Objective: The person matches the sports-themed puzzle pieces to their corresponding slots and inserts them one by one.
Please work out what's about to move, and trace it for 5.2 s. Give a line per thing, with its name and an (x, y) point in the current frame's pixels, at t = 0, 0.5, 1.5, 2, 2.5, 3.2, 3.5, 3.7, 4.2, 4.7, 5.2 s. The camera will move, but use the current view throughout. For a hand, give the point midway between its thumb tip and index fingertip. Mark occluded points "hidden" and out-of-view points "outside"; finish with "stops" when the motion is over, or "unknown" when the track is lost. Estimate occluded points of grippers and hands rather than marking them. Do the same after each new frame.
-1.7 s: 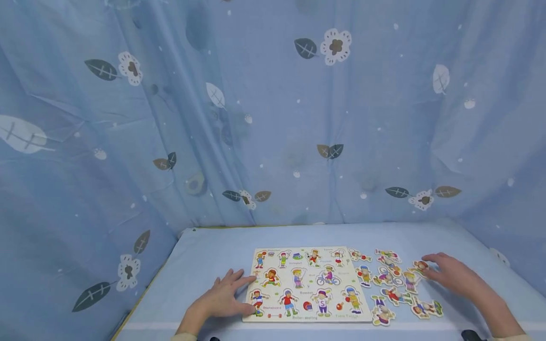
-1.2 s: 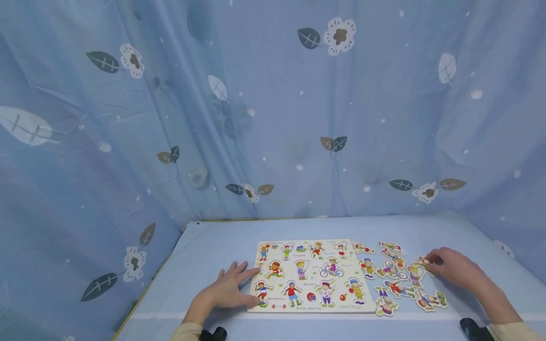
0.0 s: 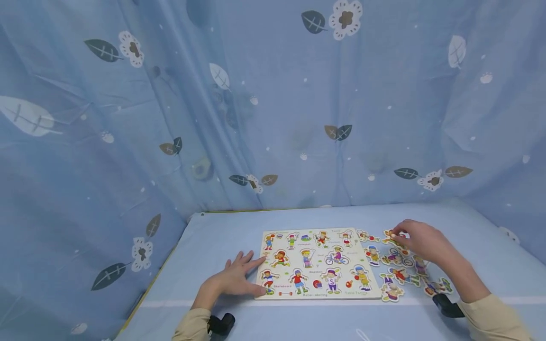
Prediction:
running child puzzle piece: (394, 238) (370, 237) (327, 241) (315, 245) (306, 246) (284, 249) (283, 248) (283, 251) (279, 257) stops
right hand: (391, 242) (370, 239) (326, 244) (312, 248) (302, 248) (281, 248) (280, 250) (280, 254) stops

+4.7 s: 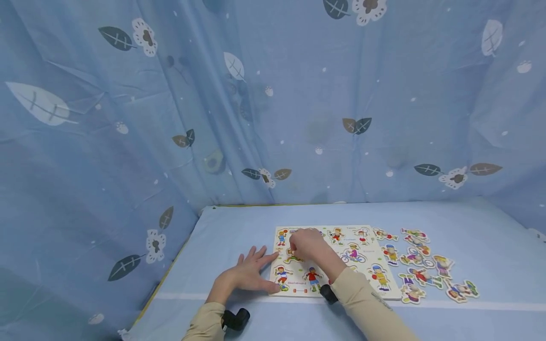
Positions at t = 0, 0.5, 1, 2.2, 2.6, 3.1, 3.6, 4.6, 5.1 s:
right hand: (292, 253) (293, 254) (296, 248) (337, 241) (355, 244) (378, 243) (387, 254) (390, 258) (390, 258)

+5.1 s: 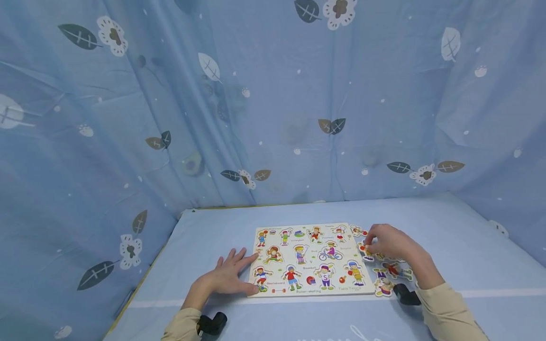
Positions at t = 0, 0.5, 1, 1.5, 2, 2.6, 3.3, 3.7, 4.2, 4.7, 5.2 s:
blue-capped table tennis player puzzle piece: (366, 251) (362, 260) (356, 269) stops
right hand: (366, 251) (363, 258) (356, 267) (354, 270) (353, 271) (353, 271) (354, 254) (374, 235) (393, 233) (392, 238) (390, 240)

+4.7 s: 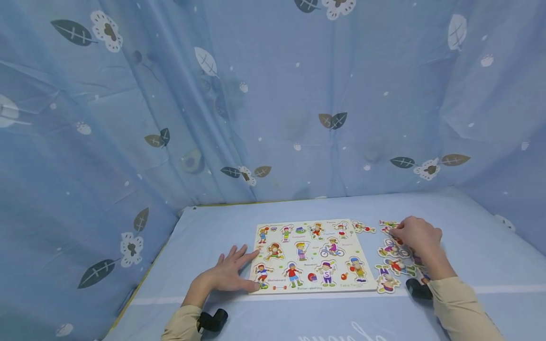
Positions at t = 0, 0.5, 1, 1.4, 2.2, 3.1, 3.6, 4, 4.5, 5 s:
basketball player puzzle piece: (392, 235) (392, 233) (392, 232) (391, 229) (385, 225) (364, 225) (341, 215) (317, 212) (288, 220) (271, 226)
right hand: (395, 235) (393, 237) (394, 236) (393, 234) (386, 229) (365, 227) (338, 216) (314, 213) (285, 221) (267, 226)

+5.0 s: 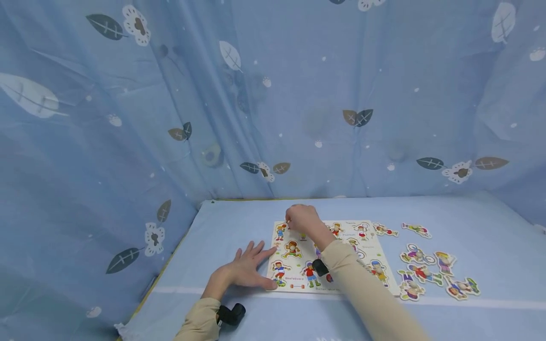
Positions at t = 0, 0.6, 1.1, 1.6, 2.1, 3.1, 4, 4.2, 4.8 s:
basketball player puzzle piece: (289, 224) (283, 230) stops
right hand: (285, 224) (280, 232) (278, 233) (277, 234) (275, 235) (281, 228) (308, 234) (312, 230) (353, 207)

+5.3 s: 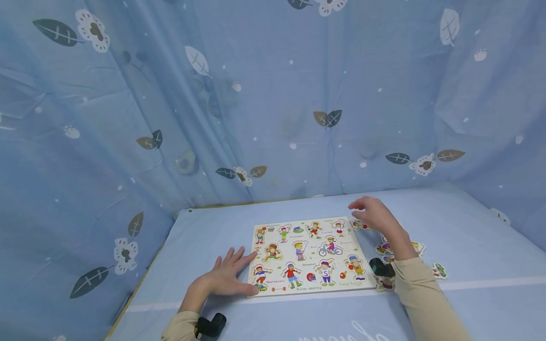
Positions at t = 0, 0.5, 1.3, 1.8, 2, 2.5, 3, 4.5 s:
child in red shorts puzzle piece: (360, 224) (360, 224) (359, 225) (359, 222) (358, 221) (351, 219) (341, 224) (341, 228)
right hand: (349, 211) (359, 225) (358, 225) (360, 223) (359, 222) (352, 221) (340, 223) (338, 231)

